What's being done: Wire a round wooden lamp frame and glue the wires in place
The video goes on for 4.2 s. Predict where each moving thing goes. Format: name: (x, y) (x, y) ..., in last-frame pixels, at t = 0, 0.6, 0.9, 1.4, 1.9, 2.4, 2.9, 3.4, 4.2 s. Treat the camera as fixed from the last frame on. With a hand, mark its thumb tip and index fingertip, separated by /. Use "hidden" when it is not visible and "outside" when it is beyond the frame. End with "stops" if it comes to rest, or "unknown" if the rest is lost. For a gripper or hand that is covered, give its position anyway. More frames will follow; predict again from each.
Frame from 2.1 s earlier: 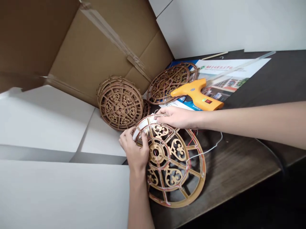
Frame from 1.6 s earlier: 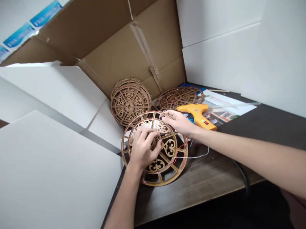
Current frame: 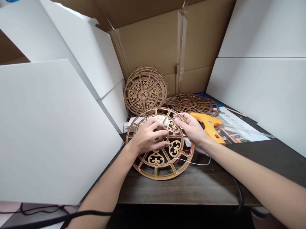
round wooden lattice lamp frame with red and white wires: (160, 138) (158, 138) (157, 138) (157, 140) (158, 140) (158, 130) (155, 123) (152, 121) (150, 119)
left hand: (170, 144)/(168, 136) (164, 134)/(168, 133) (165, 133)/(167, 133) (167, 134)/(165, 133) (163, 133)/(166, 134) (164, 131)/(165, 128) (161, 126)/(159, 124) (158, 124)/(147, 110) (157, 125)/(145, 102)
right hand: (173, 119)/(174, 118) (172, 118)/(174, 117) (172, 118)/(173, 117) (170, 120)/(172, 118) (170, 119)/(172, 118) (175, 114)/(177, 112) (179, 114)/(181, 109) (180, 115)/(181, 115) (172, 119)/(168, 116)

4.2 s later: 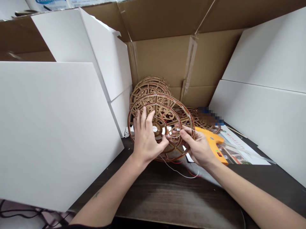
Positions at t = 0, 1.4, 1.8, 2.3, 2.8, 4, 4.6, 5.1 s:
left hand: (163, 134)/(155, 111) (162, 134)/(157, 114) (163, 133)/(156, 113) (164, 133)/(158, 113) (163, 132)/(159, 114) (163, 138)/(165, 122) (163, 138)/(165, 122) (163, 138)/(165, 120)
right hand: (180, 131)/(175, 127) (180, 131)/(175, 127) (180, 133)/(175, 127) (178, 136)/(174, 129) (179, 136)/(174, 129) (181, 140)/(180, 132) stops

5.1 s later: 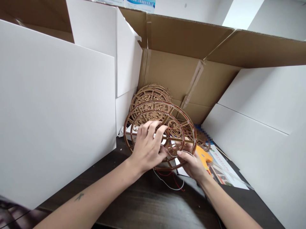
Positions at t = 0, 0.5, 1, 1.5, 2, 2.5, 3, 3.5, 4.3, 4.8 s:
round wooden lattice lamp frame with red and white wires: (159, 135) (160, 138) (161, 137) (162, 135) (163, 133) (164, 131) (168, 128) (169, 126) stops
left hand: (162, 145)/(168, 127) (160, 146)/(165, 130) (162, 148)/(168, 138) (167, 149)/(169, 141) (165, 145)/(166, 145) (166, 150)/(167, 148) (173, 160)/(174, 148) (173, 159)/(175, 151) (177, 169)/(179, 145) (169, 154)/(178, 139)
right hand: (177, 150)/(177, 143) (176, 145)/(176, 141) (182, 146)/(182, 141) (184, 146)/(183, 140) (183, 144)/(184, 138) (185, 142)/(185, 137) (188, 140)/(189, 136) (189, 140)/(190, 136) (187, 141)/(189, 137) (186, 143)/(188, 138)

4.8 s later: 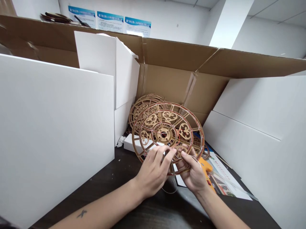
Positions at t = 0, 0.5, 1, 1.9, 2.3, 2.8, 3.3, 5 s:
round wooden lattice lamp frame with red and white wires: (164, 135) (163, 136) (164, 135) (171, 131) (172, 132) (168, 130) (168, 131) (160, 134)
left hand: (167, 165)/(175, 149) (170, 168)/(173, 145) (165, 169)/(171, 143) (154, 145)/(149, 132) (153, 140)/(153, 141) (160, 148)/(161, 146) (161, 148)/(163, 144) (153, 145)/(153, 145)
right hand: (182, 152)/(184, 147) (182, 153)/(184, 147) (182, 153)/(182, 147) (192, 146)/(191, 143) (197, 146)/(192, 143) (217, 135)/(206, 135) (174, 139)/(173, 141) unknown

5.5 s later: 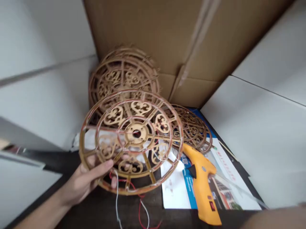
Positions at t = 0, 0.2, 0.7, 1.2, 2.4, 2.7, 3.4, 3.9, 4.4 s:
round wooden lattice lamp frame with red and white wires: (137, 134) (133, 139) (138, 156) (139, 155) (142, 151) (143, 150) (141, 151) (141, 152) (135, 157)
left hand: (117, 167)/(122, 159) (109, 172)/(120, 166) (107, 185)/(123, 173) (109, 185)/(120, 175) (128, 215)/(136, 176) (123, 202)/(136, 175) (120, 199)/(133, 178) (119, 198)/(134, 178) (120, 206)/(138, 176)

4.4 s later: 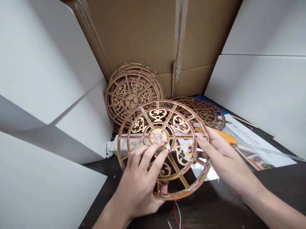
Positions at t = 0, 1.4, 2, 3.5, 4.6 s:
round wooden lattice lamp frame with red and white wires: (159, 139) (154, 135) (157, 137) (158, 140) (164, 140)
left hand: (159, 177)/(166, 151) (162, 175)/(165, 152) (166, 179)/(166, 153) (167, 178)/(168, 152) (166, 186)/(176, 165)
right hand: (197, 134)/(190, 124) (193, 151)/(192, 133) (180, 155)/(175, 144) (180, 152)/(179, 154) (185, 163)/(196, 173)

